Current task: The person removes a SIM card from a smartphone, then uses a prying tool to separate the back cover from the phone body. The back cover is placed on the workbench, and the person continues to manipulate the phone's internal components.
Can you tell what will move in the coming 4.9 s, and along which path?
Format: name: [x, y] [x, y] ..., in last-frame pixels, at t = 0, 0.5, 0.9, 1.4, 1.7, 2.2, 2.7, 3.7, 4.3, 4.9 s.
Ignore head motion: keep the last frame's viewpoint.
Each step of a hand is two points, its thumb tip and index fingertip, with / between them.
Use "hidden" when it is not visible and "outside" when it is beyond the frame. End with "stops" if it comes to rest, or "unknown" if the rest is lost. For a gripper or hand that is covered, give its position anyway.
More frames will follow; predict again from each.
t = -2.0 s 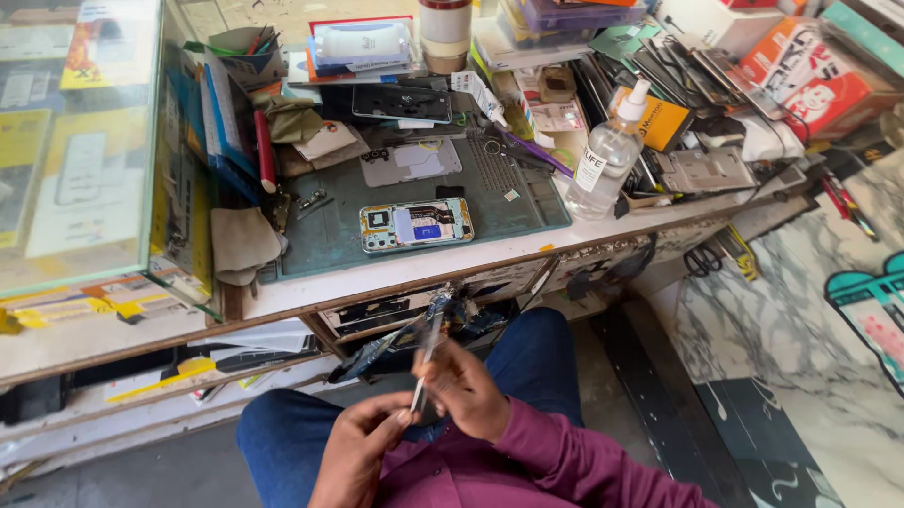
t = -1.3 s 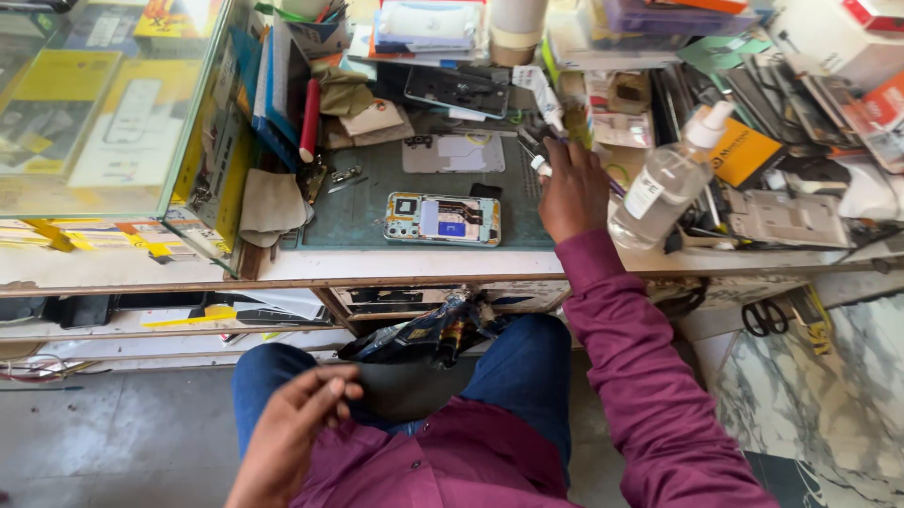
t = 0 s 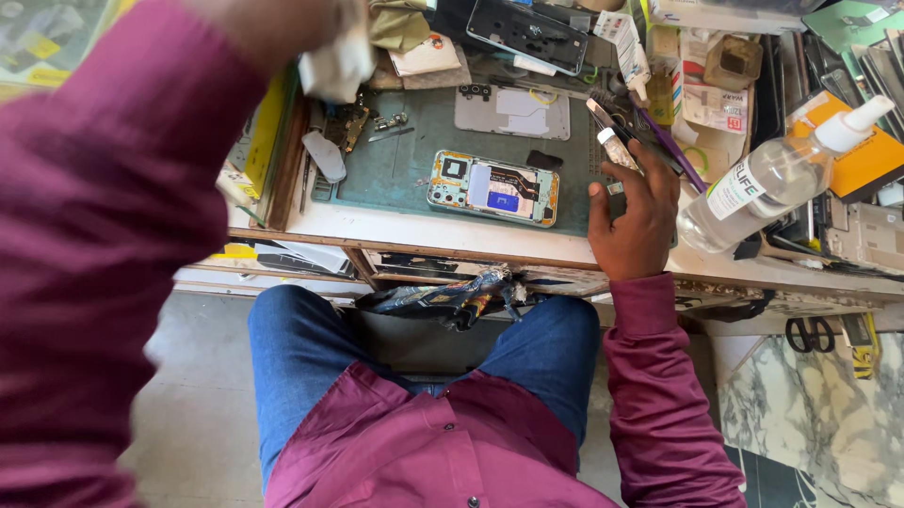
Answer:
small white-capped tube: [617, 151] [616, 154] [614, 154] [615, 154] [618, 156] [635, 145] stops
beige cleaning cloth: [339, 59] [397, 11] stops
grey precision screwdriver: hidden hidden hidden [309, 115] [338, 119] [633, 156] [660, 208] [635, 148] [641, 172] [578, 181]
left hand: [314, 29]/[310, 36] [321, 77]/[312, 73] [324, 108]/[311, 104] [286, 101]/[274, 75] [309, 99]/[295, 85] [596, 164]/[574, 156] [527, 315]/[516, 317] [474, 303]/[498, 263] [281, 146]/[253, 74] [493, 220]/[475, 134]
right hand: [596, 188]/[608, 170] [596, 192]/[606, 175] [598, 189]/[606, 174] [599, 188]/[606, 177] [601, 187]/[607, 177] [623, 175]/[613, 149] [670, 214]/[657, 208] [639, 145]/[631, 142] [636, 169]/[641, 159] [587, 184]/[562, 162]

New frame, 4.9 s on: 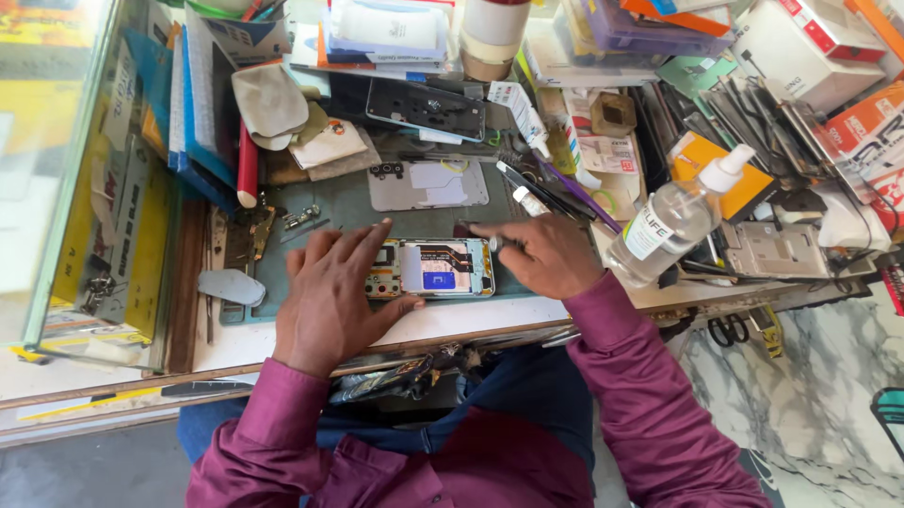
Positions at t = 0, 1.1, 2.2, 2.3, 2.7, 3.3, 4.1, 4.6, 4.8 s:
grey precision screwdriver: [497, 243] [542, 256] [510, 305] [529, 285] [499, 300] [521, 289] [557, 264] [549, 266] [545, 262]
left hand: [421, 303]/[384, 218] [429, 309]/[379, 239] [429, 308]/[379, 239] [428, 308]/[378, 240] [427, 305]/[380, 236] [427, 308]/[378, 240] [422, 321]/[384, 241] [420, 324]/[369, 206] [420, 324]/[354, 194]
right hand: [507, 245]/[477, 225] [516, 269]/[529, 235] [505, 304]/[497, 291] [509, 294]/[505, 286] [495, 310]/[497, 295] [516, 297]/[519, 286] [534, 269]/[535, 246] [524, 270]/[528, 245] [525, 273]/[534, 247]

